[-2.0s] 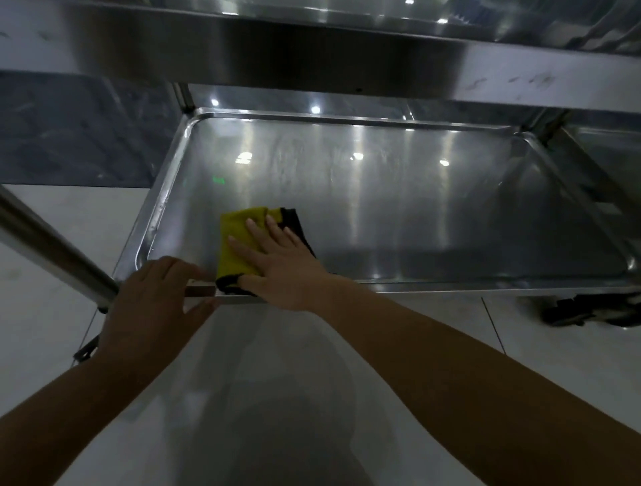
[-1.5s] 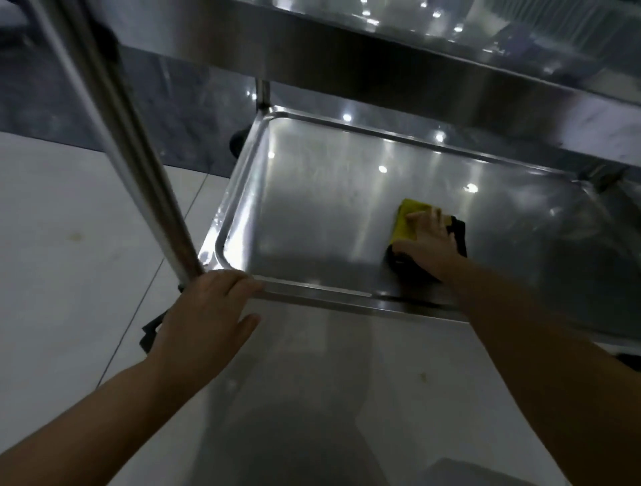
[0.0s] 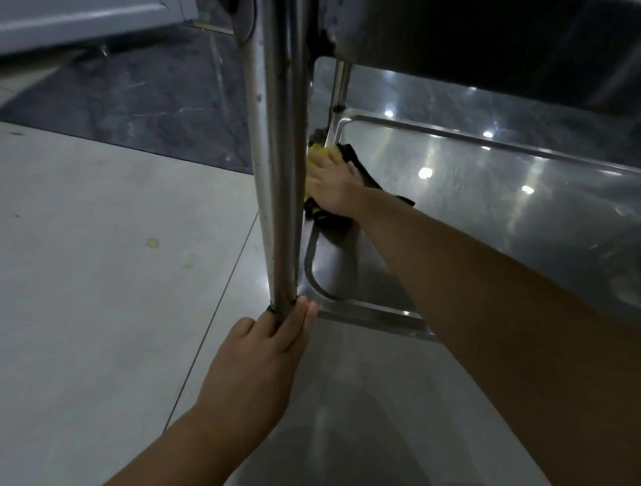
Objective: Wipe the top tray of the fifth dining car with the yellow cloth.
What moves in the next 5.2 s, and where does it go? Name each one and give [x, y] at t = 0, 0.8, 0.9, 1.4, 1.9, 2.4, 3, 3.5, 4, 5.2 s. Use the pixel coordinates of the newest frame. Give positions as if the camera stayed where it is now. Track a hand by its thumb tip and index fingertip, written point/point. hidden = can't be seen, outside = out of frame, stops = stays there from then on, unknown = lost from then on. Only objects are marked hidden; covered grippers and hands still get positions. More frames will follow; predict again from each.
yellow cloth with black backing: [335, 180] [341, 175] [339, 199] [335, 285] [425, 314] [465, 323] outside outside outside outside
left hand: [269, 370]/[306, 311] [271, 374]/[306, 312] [271, 378]/[305, 312] [277, 371]/[294, 347] [285, 362]/[306, 337] [387, 350]/[400, 321] outside outside/[622, 315] outside/[611, 301] [596, 299]/[556, 270]
right hand: [309, 180]/[303, 168] [322, 170]/[326, 143] [321, 196]/[322, 163] [325, 337]/[319, 273] [396, 338]/[408, 305] [441, 362]/[457, 314] outside outside outside outside

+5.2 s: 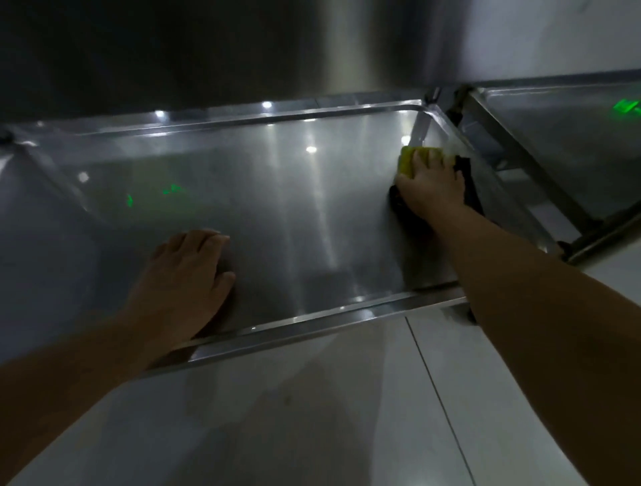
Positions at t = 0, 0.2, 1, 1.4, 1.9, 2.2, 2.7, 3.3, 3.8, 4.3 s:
yellow cloth with black backing: [431, 178] [334, 173] [120, 210] [419, 188] [287, 213] [50, 253] [276, 238] [200, 265] outside outside
left hand: [232, 271]/[222, 247] [127, 283]/[124, 261] outside/[11, 314] [184, 304]/[189, 274] [69, 330]/[77, 299] outside outside outside outside outside
right hand: [402, 176]/[416, 158] [304, 173]/[322, 153] [90, 230]/[87, 185] [390, 192]/[406, 164] [248, 216]/[274, 180] outside/[14, 227] [246, 251]/[256, 205] [159, 274]/[182, 223] outside outside

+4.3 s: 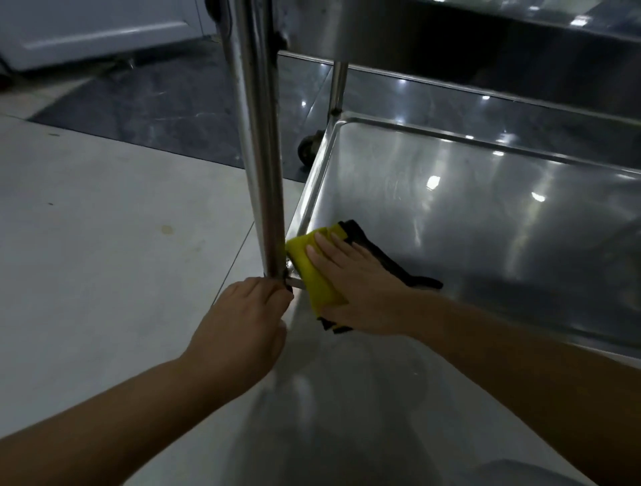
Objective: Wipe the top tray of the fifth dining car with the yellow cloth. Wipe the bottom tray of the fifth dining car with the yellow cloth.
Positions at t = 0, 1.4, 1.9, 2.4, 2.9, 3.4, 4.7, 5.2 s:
yellow cloth with black backing: [329, 269] outside hidden hidden hidden hidden hidden hidden
left hand: [274, 331]/[283, 311] outside unknown
right hand: [319, 303]/[310, 241] outside unknown

